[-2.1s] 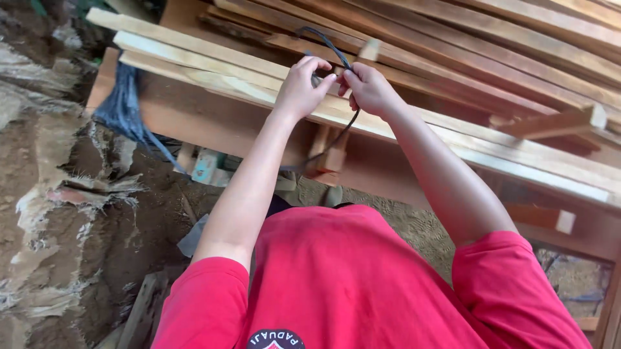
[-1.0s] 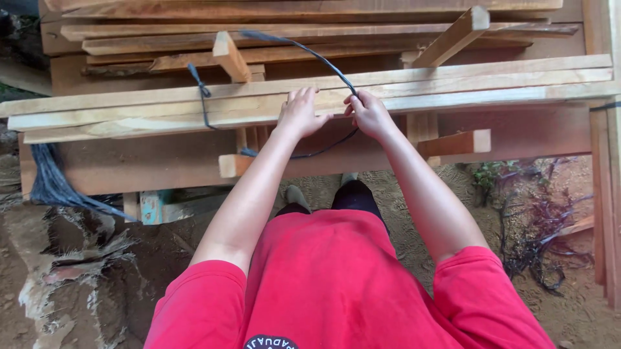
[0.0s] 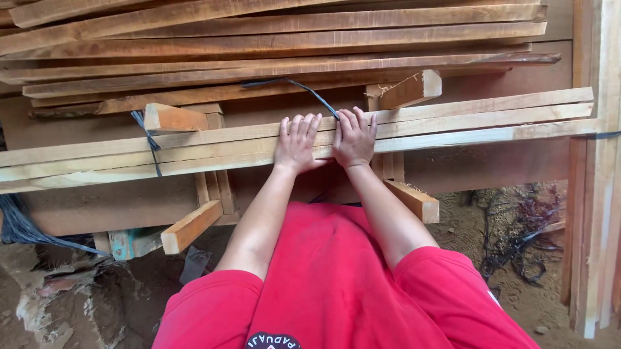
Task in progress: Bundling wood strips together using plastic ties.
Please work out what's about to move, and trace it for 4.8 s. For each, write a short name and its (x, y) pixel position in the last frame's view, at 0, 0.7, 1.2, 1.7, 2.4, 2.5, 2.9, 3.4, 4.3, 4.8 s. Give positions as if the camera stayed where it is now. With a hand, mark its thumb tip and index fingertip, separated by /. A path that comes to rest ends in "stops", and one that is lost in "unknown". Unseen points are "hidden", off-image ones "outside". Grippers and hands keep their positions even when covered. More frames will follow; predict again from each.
black plastic tie: (336, 115) (336, 116) (319, 143) (336, 194) (327, 143) (326, 137) (321, 114) (326, 126) (332, 112) (336, 141)
left hand: (322, 164)/(319, 115) (326, 163)/(320, 117) (316, 123)/(322, 135) (335, 190)/(329, 195) (325, 121)/(307, 126) (329, 128)/(310, 129) (337, 123)/(327, 133) (336, 118)/(330, 125) (340, 112)/(335, 125) (342, 127)/(336, 127)
right hand: (338, 124)/(336, 112) (340, 124)/(338, 114) (327, 141)/(326, 130) (328, 175)/(327, 178) (341, 162)/(338, 167) (339, 162)/(339, 166) (338, 168)/(336, 168) (335, 172)/(332, 182) (335, 159)/(335, 174) (341, 155)/(333, 167)

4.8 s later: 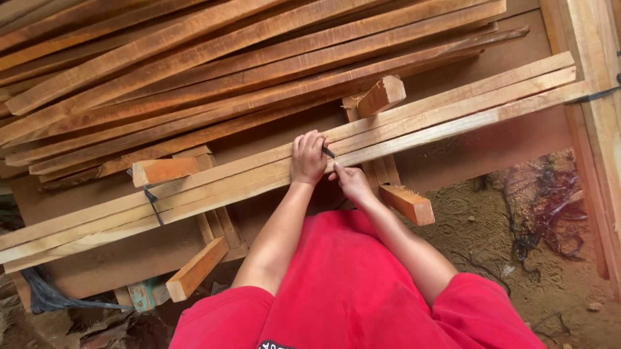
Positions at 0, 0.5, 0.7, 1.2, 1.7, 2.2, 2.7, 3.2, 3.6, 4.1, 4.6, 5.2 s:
black plastic tie: (328, 152) (330, 150) (328, 150) (328, 148) (326, 139) (327, 142) (333, 112) (339, 126) (335, 116) (320, 128) (326, 129) (321, 128)
left hand: (329, 139)/(324, 140) (328, 141)/(321, 140) (328, 141)/(321, 141) (321, 144)/(319, 143) (328, 140)/(323, 142) (327, 142)/(323, 141) (310, 95)/(321, 110) (329, 102)/(338, 119) (343, 123)/(335, 141) (326, 128)/(320, 130) (325, 131)/(327, 135) (323, 135)/(324, 131)
right hand: (336, 164)/(331, 178) (337, 183)/(336, 198) (341, 177)/(340, 196) (312, 92)/(314, 105) (323, 76)/(311, 96) (321, 124)/(326, 128) (337, 129)/(335, 124) (342, 139)/(333, 141) (331, 134)/(325, 137) (328, 137)/(323, 145) (335, 126)/(330, 132) (329, 138)/(323, 126)

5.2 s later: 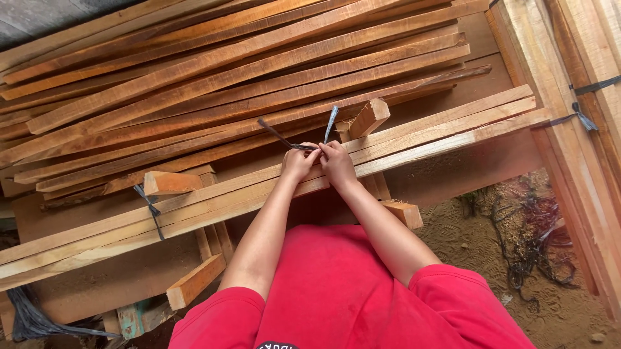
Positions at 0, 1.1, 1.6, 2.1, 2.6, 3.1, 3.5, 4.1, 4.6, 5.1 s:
black plastic tie: (315, 147) (316, 153) (318, 153) (317, 163) (318, 165) (318, 171) (318, 171) (321, 162) (322, 161) (316, 154)
left hand: (317, 154)/(318, 150) (316, 146)/(313, 153) (311, 140)/(314, 151) (311, 141)/(315, 153) (312, 142)/(316, 154) (312, 142)/(316, 154) (310, 139)/(308, 150) (311, 136)/(311, 150) (312, 135)/(318, 149) (306, 138)/(311, 149)
right hand: (323, 156)/(317, 145) (320, 158)/(318, 151) (323, 156)/(317, 156) (321, 170)/(321, 168) (317, 175)/(319, 178) (313, 190)/(314, 191) (318, 178)/(319, 183) (335, 144)/(325, 150) (333, 149)/(324, 159) (322, 156)/(317, 168)

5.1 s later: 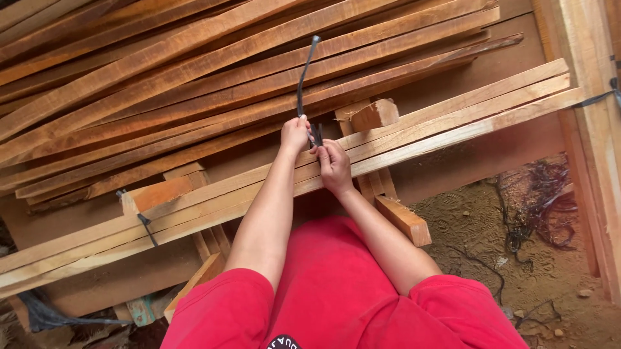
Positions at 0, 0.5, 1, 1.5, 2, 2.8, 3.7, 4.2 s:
black plastic tie: (314, 139) (317, 157) (318, 158) (315, 134) (317, 153) (318, 137) (315, 157) (318, 154)
left hand: (303, 118)/(310, 130) (307, 120)/(314, 131) (318, 131)/(314, 141) (313, 132)/(314, 138) (313, 126)/(319, 136) (323, 145)/(321, 141) (315, 129)/(321, 137) (312, 127)/(318, 133)
right hand: (320, 147)/(315, 160) (318, 176)/(318, 180) (320, 175)/(319, 176) (322, 125)/(314, 139) (320, 164)/(320, 170) (323, 141)/(316, 155) (316, 169)/(317, 177) (323, 164)/(320, 176)

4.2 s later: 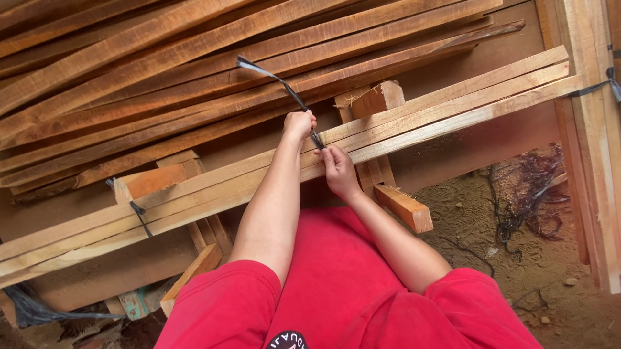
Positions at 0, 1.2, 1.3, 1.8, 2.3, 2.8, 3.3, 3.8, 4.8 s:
black plastic tie: (317, 141) (315, 108) (310, 109) (315, 113) (321, 117) stops
left hand: (310, 114)/(316, 121) (312, 107)/(315, 114) (308, 107)/(312, 113) (315, 113)/(319, 108) (308, 128)/(309, 123) (317, 125)/(316, 119) (315, 123)/(316, 121) (316, 127)/(316, 124) (312, 107)/(313, 113)
right hand: (323, 149)/(320, 162) (316, 118)/(310, 127) (313, 105)/(312, 103) (313, 119)/(311, 119) (318, 115)/(320, 124) (319, 112)/(320, 120) (322, 128)/(319, 119) (320, 128)/(326, 134) (322, 123)/(314, 118)

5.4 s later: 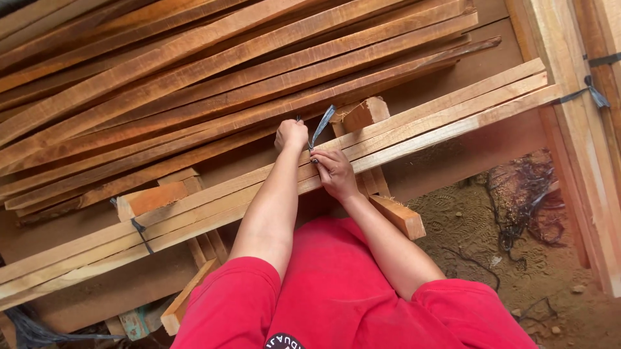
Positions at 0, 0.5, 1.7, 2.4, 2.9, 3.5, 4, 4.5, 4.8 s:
black plastic tie: (311, 147) (314, 152) (307, 155) (308, 152) (309, 159) (311, 162) stops
left hand: (299, 124)/(300, 127) (309, 128)/(310, 132) (305, 139)/(308, 142) (306, 132)/(308, 130) (298, 128)/(304, 131) (261, 173)/(253, 168) stops
right hand: (314, 162)/(308, 161) (317, 163)/(317, 159) (304, 171)/(310, 176) (303, 167)/(314, 170) (309, 177)/(312, 173) (306, 165)/(311, 146) (309, 168)/(315, 149) (311, 164)/(315, 147) (314, 164)/(316, 147)

